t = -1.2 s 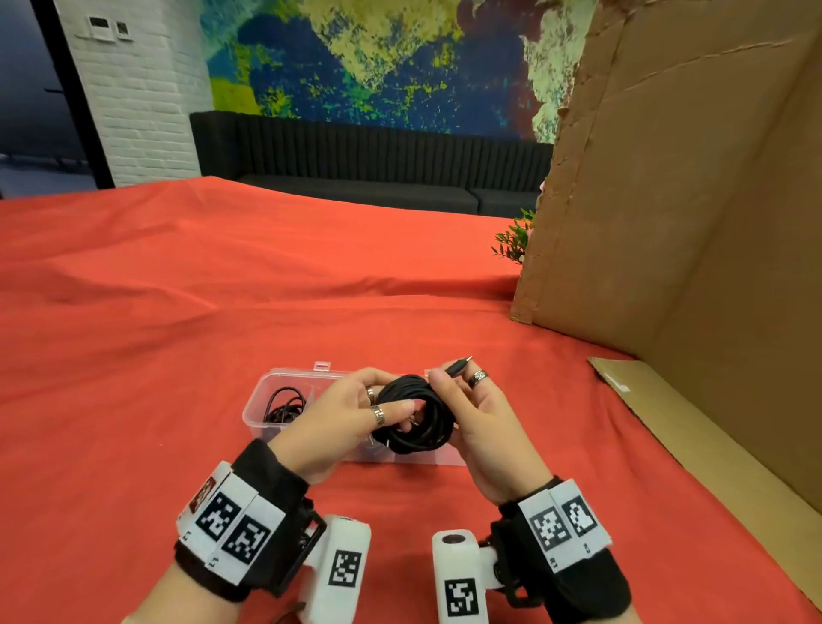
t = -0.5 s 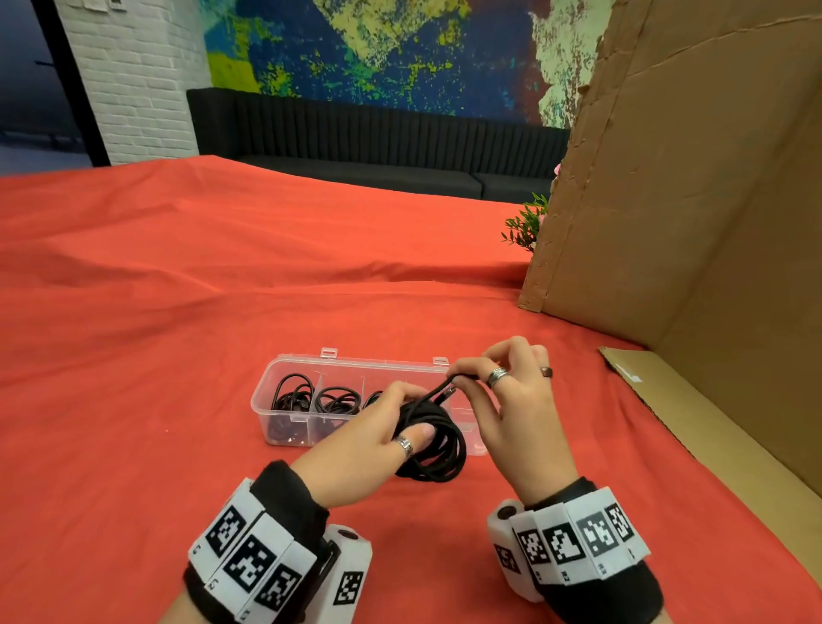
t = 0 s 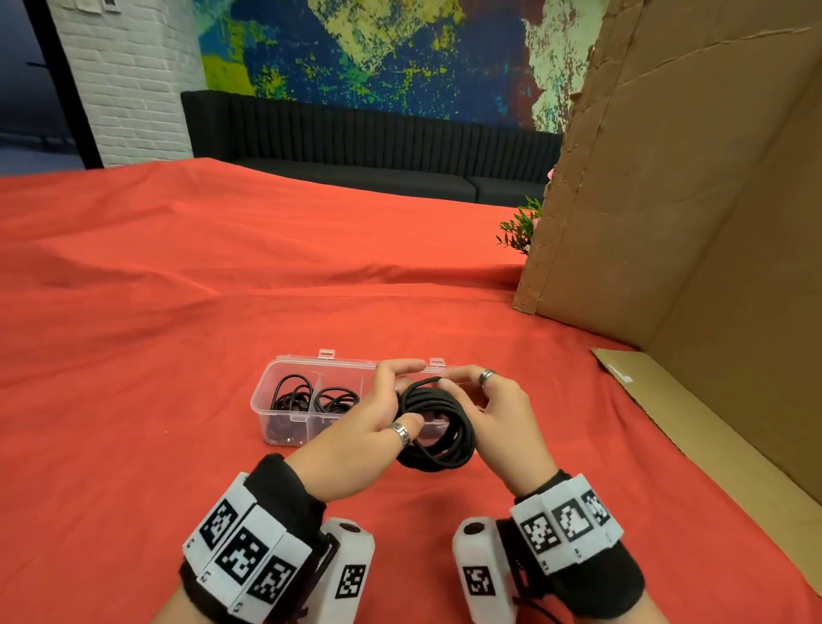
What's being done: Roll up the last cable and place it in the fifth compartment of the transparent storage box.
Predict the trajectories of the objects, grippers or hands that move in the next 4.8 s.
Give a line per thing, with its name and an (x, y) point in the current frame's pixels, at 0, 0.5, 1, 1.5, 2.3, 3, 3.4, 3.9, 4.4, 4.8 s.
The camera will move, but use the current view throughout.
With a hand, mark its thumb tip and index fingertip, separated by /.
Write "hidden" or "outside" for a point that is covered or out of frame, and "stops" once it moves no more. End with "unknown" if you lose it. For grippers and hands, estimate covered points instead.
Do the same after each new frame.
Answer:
coiled black cable: (434, 426) (419, 423) (404, 414) (414, 408) (405, 401) (386, 383) (375, 376) (395, 389) (374, 403) (368, 404)
left hand: (422, 407)/(433, 357) (403, 404)/(417, 347) (384, 391)/(406, 383) (410, 389)/(427, 359) (395, 380)/(406, 360) (370, 353)/(396, 339) (361, 353)/(382, 332) (396, 389)/(404, 359) (389, 365)/(419, 366) (404, 380)/(415, 368)
right hand: (439, 382)/(431, 384) (426, 391)/(405, 398) (403, 434)/(399, 399) (411, 409)/(409, 388) (406, 383)/(407, 369) (407, 395)/(408, 382) (384, 406)/(386, 390) (428, 380)/(410, 355) (402, 389)/(392, 380) (405, 380)/(400, 373)

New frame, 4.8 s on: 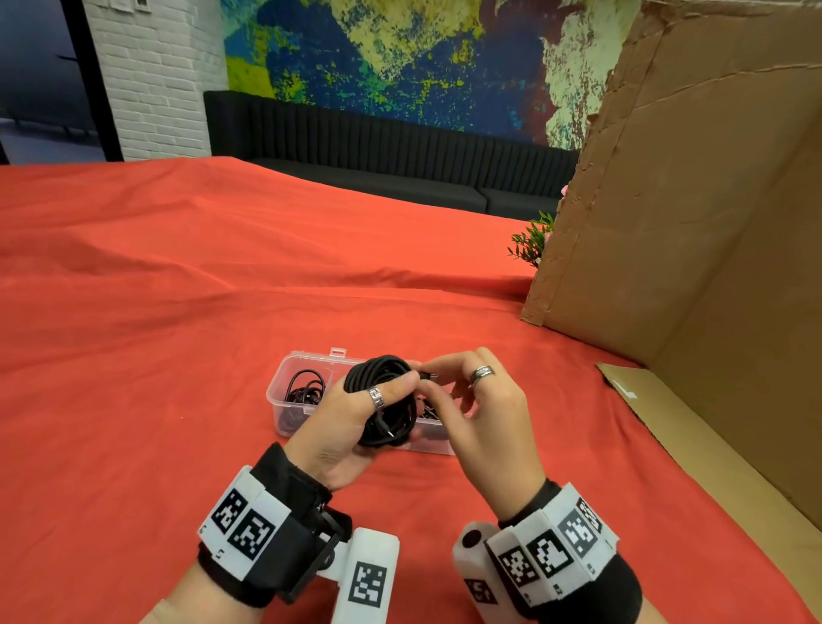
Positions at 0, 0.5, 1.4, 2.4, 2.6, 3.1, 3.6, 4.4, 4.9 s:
coiled black cable: (383, 400) (368, 399) (366, 402) (514, 379) (502, 384) (480, 393) (480, 408) (481, 415) (487, 427)
left hand: (419, 378)/(429, 368) (410, 366)/(415, 366) (407, 363)/(390, 377) (479, 338)/(472, 360) (469, 391)/(469, 366) (454, 397)/(464, 373) (473, 408)/(467, 421) (481, 421)/(471, 430) (335, 344)/(332, 327)
right hand: (420, 379)/(415, 372) (414, 383)/(415, 382) (401, 402)/(410, 406) (505, 383)/(514, 379) (494, 391)/(505, 382) (482, 404)/(489, 386) (485, 407)/(479, 405) (483, 399)/(481, 401) (485, 404)/(485, 408)

